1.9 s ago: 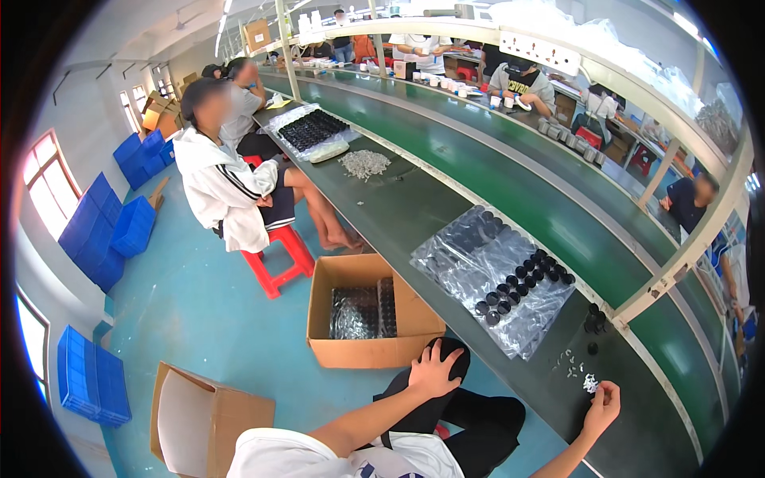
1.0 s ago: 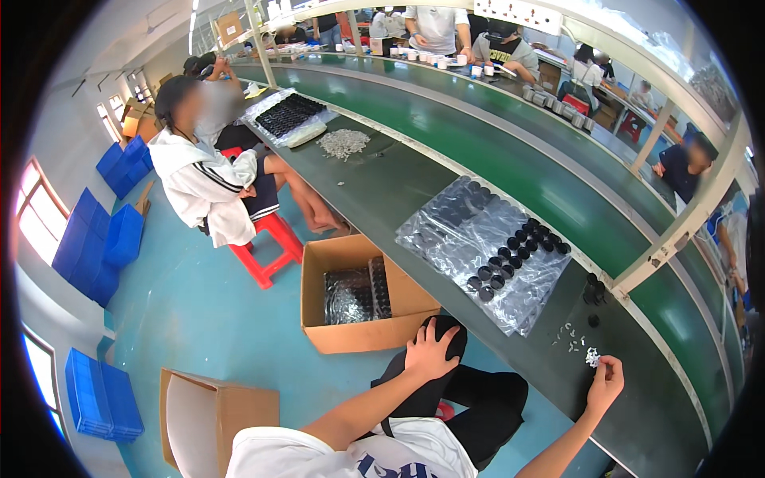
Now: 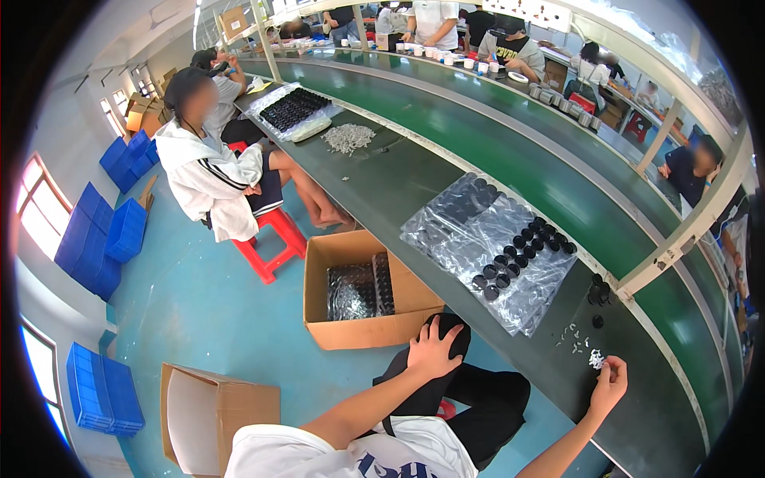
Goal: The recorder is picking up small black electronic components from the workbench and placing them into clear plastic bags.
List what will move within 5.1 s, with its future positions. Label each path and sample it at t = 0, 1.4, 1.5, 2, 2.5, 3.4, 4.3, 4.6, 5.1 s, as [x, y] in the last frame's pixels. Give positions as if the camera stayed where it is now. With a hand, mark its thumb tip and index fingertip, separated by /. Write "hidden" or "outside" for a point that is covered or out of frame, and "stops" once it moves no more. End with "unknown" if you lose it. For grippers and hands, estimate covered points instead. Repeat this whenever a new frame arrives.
small white plastic piece: hidden hidden hidden hidden hidden [603, 363] [603, 361] [605, 358] [573, 327]
right hand: [608, 364]/[609, 359] [608, 361]/[604, 364] [608, 361]/[604, 364] [608, 360]/[607, 360] [611, 362]/[615, 354] [610, 361]/[606, 362] [607, 363]/[606, 360] [607, 360]/[607, 357] [576, 331]/[579, 333]

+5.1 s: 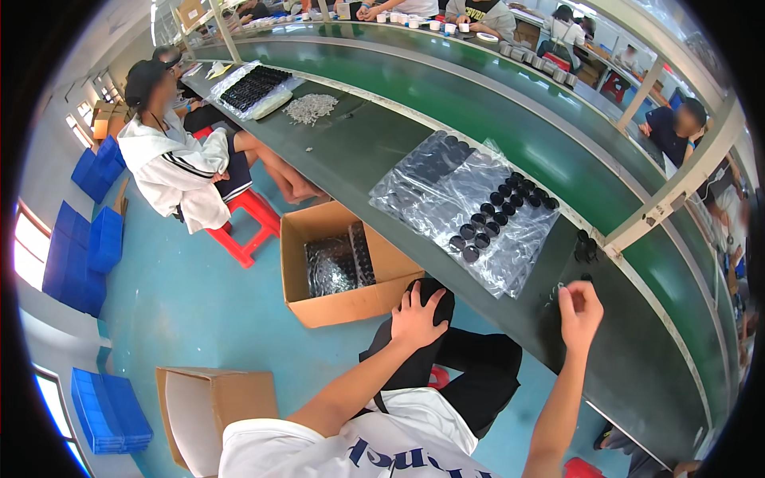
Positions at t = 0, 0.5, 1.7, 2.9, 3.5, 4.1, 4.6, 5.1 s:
small white plastic piece: hidden hidden hidden [538, 283] [539, 287] [539, 284] [495, 266] [447, 246]
right hand: [565, 290]/[568, 292] [563, 274]/[567, 241] [553, 292]/[554, 284] [557, 283]/[556, 278] [556, 285]/[555, 281] [556, 282]/[553, 281] [560, 288]/[559, 286] [564, 288]/[563, 285]

